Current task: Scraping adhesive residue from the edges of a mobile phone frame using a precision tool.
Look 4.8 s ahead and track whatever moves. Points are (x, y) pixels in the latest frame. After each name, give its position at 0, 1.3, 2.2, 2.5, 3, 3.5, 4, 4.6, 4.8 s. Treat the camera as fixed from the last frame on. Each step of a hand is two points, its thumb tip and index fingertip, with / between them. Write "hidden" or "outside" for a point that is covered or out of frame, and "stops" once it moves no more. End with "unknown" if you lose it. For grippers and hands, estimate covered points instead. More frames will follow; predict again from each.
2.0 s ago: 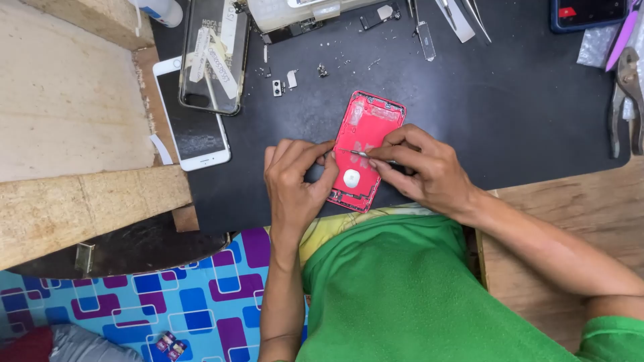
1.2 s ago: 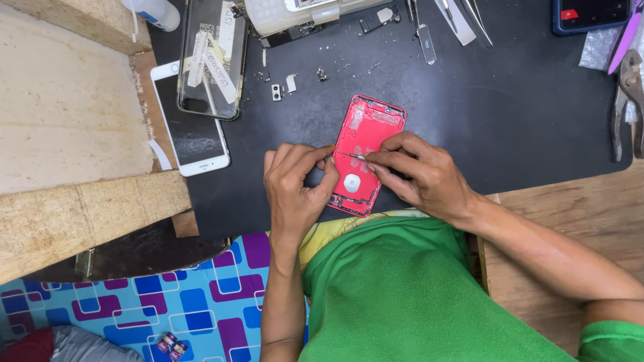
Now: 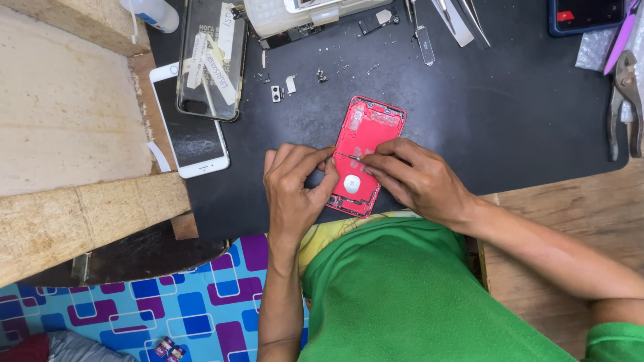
silver precision screwdriver: (378, 165) (380, 164) (383, 161) (386, 161) (396, 154) (411, 145) (410, 144) (399, 153) (402, 151)
left hand: (331, 161)/(337, 152) (332, 158)/(338, 150) (333, 159)/(335, 149) (337, 156)/(337, 147) (330, 150)/(334, 148) (343, 80)/(347, 80) (344, 82)/(351, 78) (337, 155)/(340, 149) (344, 155)/(346, 153)
right hand: (368, 167)/(365, 162) (370, 165)/(367, 159) (375, 163)/(370, 163) (377, 160)/(372, 159) (384, 154)/(380, 151) (393, 140)/(396, 134) (395, 138)/(396, 134) (385, 149)/(380, 149) (388, 144)/(384, 146)

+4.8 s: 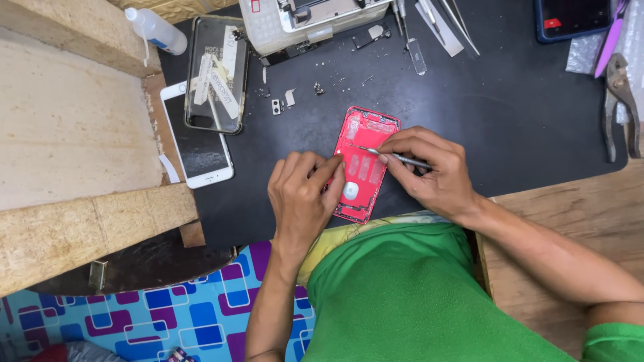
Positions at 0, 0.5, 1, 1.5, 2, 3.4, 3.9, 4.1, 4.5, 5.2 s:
silver precision screwdriver: (395, 157) (400, 156) (404, 152) (404, 158) (402, 165) (422, 139) stops
tiny silver metal bracket: (338, 154) (348, 157) hidden hidden hidden hidden (345, 87) stops
left hand: (340, 163)/(342, 160) (337, 161)/(342, 154) (342, 152)/(344, 152) (367, 160)/(373, 158) (368, 155)/(362, 139) (335, 90)/(336, 90) (337, 91)/(340, 91) (335, 92)/(339, 91) (334, 93)/(340, 90) (335, 94)/(345, 87)
right hand: (382, 151)/(378, 153) (385, 149)/(382, 149) (392, 142)/(387, 139) (382, 162)/(382, 159) (380, 167)/(381, 163) (397, 132)/(397, 131) stops

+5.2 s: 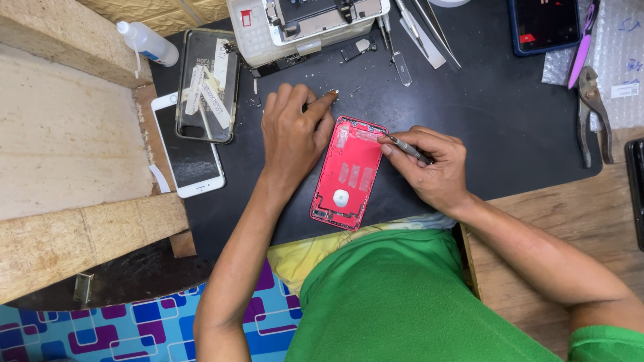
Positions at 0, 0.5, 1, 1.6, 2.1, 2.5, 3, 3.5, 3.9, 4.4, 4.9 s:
red phone back housing: (349, 173) (349, 173) (349, 173) (349, 173) (351, 172) (356, 169) (358, 167) (368, 149) stops
silver precision screwdriver: (406, 149) (407, 148) (406, 149) (405, 148) (414, 142) (403, 140) (406, 135) (387, 170) (377, 177) (369, 169) (368, 168)
left hand: (325, 105)/(334, 98) (325, 106)/(334, 98) (325, 104)/(331, 102) (366, 241)/(312, 177) (359, 233)/(317, 178) (362, 235)/(324, 172) (363, 229)/(332, 169) (362, 211)/(333, 156) (361, 208)/(324, 152) (363, 208)/(328, 155) (362, 208)/(328, 157)
right hand: (384, 145)/(380, 142) (383, 146)/(381, 141) (383, 145)/(382, 141) (386, 143)/(382, 142) (395, 138)/(392, 135) (403, 135)/(385, 128) (407, 132)/(391, 125) (373, 169)/(367, 159) (369, 177)/(364, 171) (366, 170)/(363, 165) (366, 170)/(363, 165)

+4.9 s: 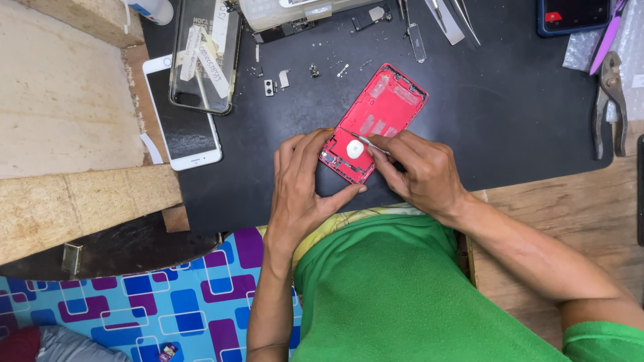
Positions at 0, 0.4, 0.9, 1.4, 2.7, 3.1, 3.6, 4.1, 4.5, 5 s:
silver precision screwdriver: (374, 147) (372, 148) (371, 149) (373, 149) (378, 150) (378, 148) (379, 149) (384, 153) (388, 152) (389, 149)
left hand: (365, 189)/(333, 133) (365, 190)/(335, 142) (364, 188)/(334, 145) (366, 190)/(334, 147) (365, 191)/(334, 146) (365, 191)/(335, 146) (366, 193)/(334, 142) (340, 137)/(341, 130) (327, 106)/(328, 104) (331, 83)/(336, 78)

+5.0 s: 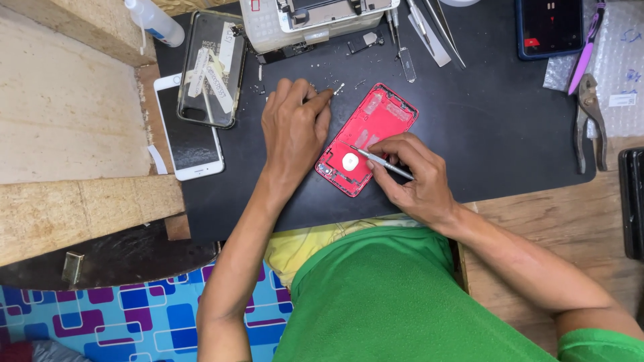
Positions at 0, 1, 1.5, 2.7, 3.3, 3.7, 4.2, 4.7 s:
silver precision screwdriver: (381, 162) (368, 171) (368, 169) (372, 169) (366, 174) stops
left hand: (327, 100)/(332, 96) (324, 160)/(325, 152) (326, 157)/(326, 152) (329, 160)/(322, 151) (328, 162)/(321, 151) (327, 163)/(321, 151) stops
right hand: (370, 160)/(371, 151) (362, 169)/(357, 164) (361, 168)/(358, 164) (363, 168)/(360, 164) (357, 172)/(354, 170) stops

